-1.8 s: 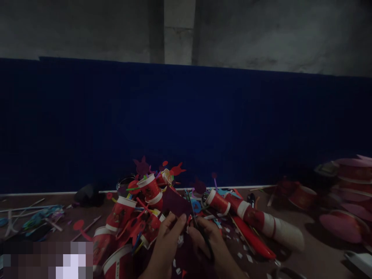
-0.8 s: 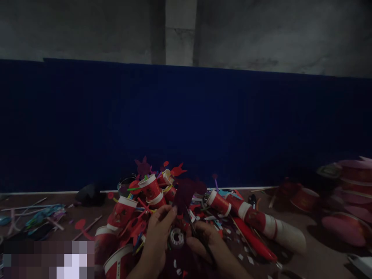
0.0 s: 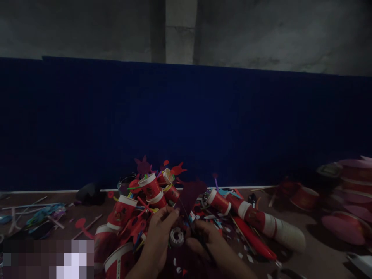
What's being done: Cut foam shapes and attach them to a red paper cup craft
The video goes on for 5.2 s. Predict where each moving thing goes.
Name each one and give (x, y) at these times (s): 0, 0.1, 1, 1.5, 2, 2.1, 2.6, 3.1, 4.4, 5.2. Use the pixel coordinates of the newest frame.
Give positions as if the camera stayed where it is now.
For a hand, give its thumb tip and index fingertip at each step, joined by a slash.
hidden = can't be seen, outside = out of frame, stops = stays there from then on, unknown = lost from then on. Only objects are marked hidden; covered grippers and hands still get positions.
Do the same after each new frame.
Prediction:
black-handled scissors: (192, 226) (192, 226) (193, 227) (193, 228) (192, 228) (192, 228) (193, 232) (196, 239) (209, 237) (193, 227)
dark purple foam sheet: (191, 195) (191, 195) (192, 195) (193, 197) (194, 199) (194, 199) (196, 210) (196, 218) (192, 226) (172, 197)
left hand: (181, 209)/(176, 215) (181, 210)/(176, 215) (180, 209)/(177, 216) (181, 211)/(176, 218) (181, 213)/(174, 220) (182, 214)/(175, 220) (182, 219)/(174, 222) (180, 225)/(173, 225) (197, 269)/(195, 251) (177, 206)/(171, 212)

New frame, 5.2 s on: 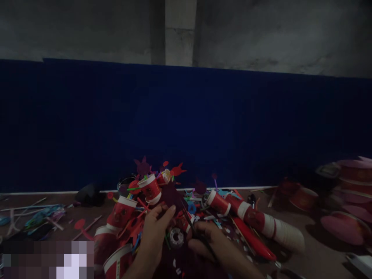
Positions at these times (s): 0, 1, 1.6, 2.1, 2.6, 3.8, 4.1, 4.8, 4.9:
black-handled scissors: (193, 228) (195, 224) (199, 223) (194, 226) (194, 227) (195, 226) (195, 226) (200, 222) (199, 222)
dark purple foam sheet: (172, 198) (177, 204) (182, 210) (179, 211) (181, 211) (181, 211) (180, 211) (181, 208) (181, 208)
left hand: (177, 206)/(171, 212) (182, 213)/(175, 221) (184, 218)/(178, 225) (184, 212)/(183, 216) (186, 213)/(185, 218) (185, 212)/(184, 221) (185, 214)/(184, 220) (191, 217)/(184, 204) (191, 218)/(185, 207)
right hand: (186, 245)/(191, 244) (185, 235)/(190, 241) (188, 230)/(194, 235) (186, 235)/(189, 238) (185, 233)/(189, 237) (187, 232)/(191, 238) (187, 235)/(191, 238) (192, 224)/(192, 232) (193, 225)/(190, 232)

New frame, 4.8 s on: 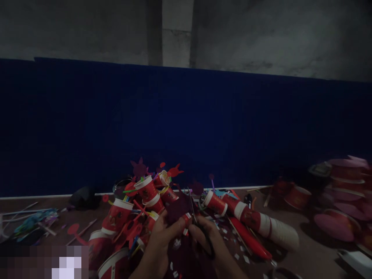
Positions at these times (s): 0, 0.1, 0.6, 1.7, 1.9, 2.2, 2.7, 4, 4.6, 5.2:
black-handled scissors: (196, 223) (195, 223) (191, 232) (190, 230) stops
dark purple foam sheet: (178, 209) (177, 209) (173, 215) (171, 213) (171, 212) (171, 211) (170, 208) (170, 204) (172, 205) (173, 206)
left hand: (187, 219)/(181, 205) (188, 219)/(182, 208) (179, 215)/(174, 214) (181, 213)/(178, 210) (181, 213)/(179, 211) (181, 213)/(179, 211) (179, 211)/(177, 212) (179, 211)/(180, 208) (178, 212)/(179, 217) (183, 216)/(186, 214)
right hand: (188, 225)/(188, 234) (189, 226)/(187, 234) (181, 235)/(182, 242) (182, 233)/(184, 241) (183, 234)/(186, 243) (183, 235)/(187, 243) (182, 234)/(186, 242) (182, 233)/(187, 219) (181, 234)/(186, 220) (181, 237)/(186, 222)

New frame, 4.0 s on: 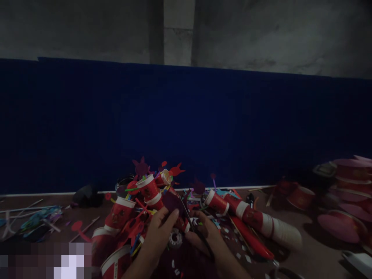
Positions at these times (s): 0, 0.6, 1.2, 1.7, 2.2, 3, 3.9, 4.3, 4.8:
dark purple foam sheet: (172, 203) (173, 203) (175, 205) (177, 202) (179, 203) (179, 203) (182, 203) stops
small blue foam cutout: hidden hidden (168, 189) (172, 184) (175, 183) (176, 183) (180, 182) (184, 183) (187, 183)
left hand: (181, 210)/(182, 207) (180, 211)/(181, 215) (185, 215)/(188, 213) (183, 212)/(183, 215) (183, 212)/(183, 219) (184, 212)/(185, 216) (181, 213)/(177, 224) stops
right hand: (184, 231)/(188, 218) (182, 232)/(187, 219) (183, 235)/(188, 220) (183, 234)/(188, 219) (183, 242)/(186, 219) (182, 235)/(186, 222) (184, 243)/(186, 218) stops

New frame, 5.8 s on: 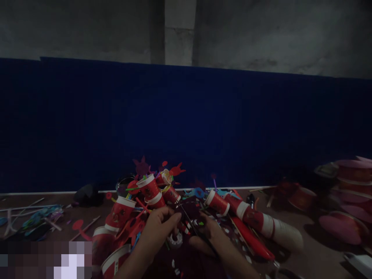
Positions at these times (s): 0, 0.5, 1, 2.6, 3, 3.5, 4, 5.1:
black-handled scissors: (195, 229) (194, 230) (195, 230) (194, 230) (195, 231) (207, 221) (205, 224) (189, 229)
dark purple foam sheet: (191, 208) (192, 211) (196, 215) (187, 224) (187, 230) (196, 242) (191, 242) (174, 206)
small blue foam cutout: (198, 193) (201, 197) (206, 206) hidden hidden (215, 214) (214, 218) (193, 198)
left hand: (182, 212)/(175, 225) (183, 215)/(176, 225) (181, 211)/(178, 222) (181, 217)/(173, 226) (179, 217)/(171, 225) (179, 240)/(174, 247) (192, 233)/(191, 224) (176, 211)/(172, 209)
right hand: (189, 246)/(186, 216) (187, 247)/(182, 214) (188, 246)/(181, 212) (186, 247)/(186, 225) (187, 250)/(188, 235) (195, 222)/(202, 226) (194, 229)/(198, 230) (180, 242)/(180, 240)

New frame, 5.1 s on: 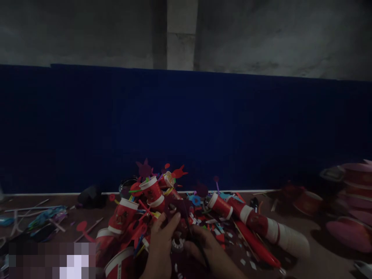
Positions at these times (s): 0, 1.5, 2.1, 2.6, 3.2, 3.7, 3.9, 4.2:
left hand: (179, 214)/(175, 212) (187, 220)/(182, 218) (185, 219)/(180, 219) (184, 217)/(179, 212) (187, 219)/(179, 208) (182, 215)/(175, 206) (180, 215)/(176, 210) unknown
right hand: (183, 245)/(183, 243) (186, 235)/(188, 239) (186, 233)/(191, 242) (186, 233)/(193, 242) (186, 233)/(193, 242) (187, 232)/(192, 241) (186, 233)/(190, 242) (188, 234)/(190, 239)

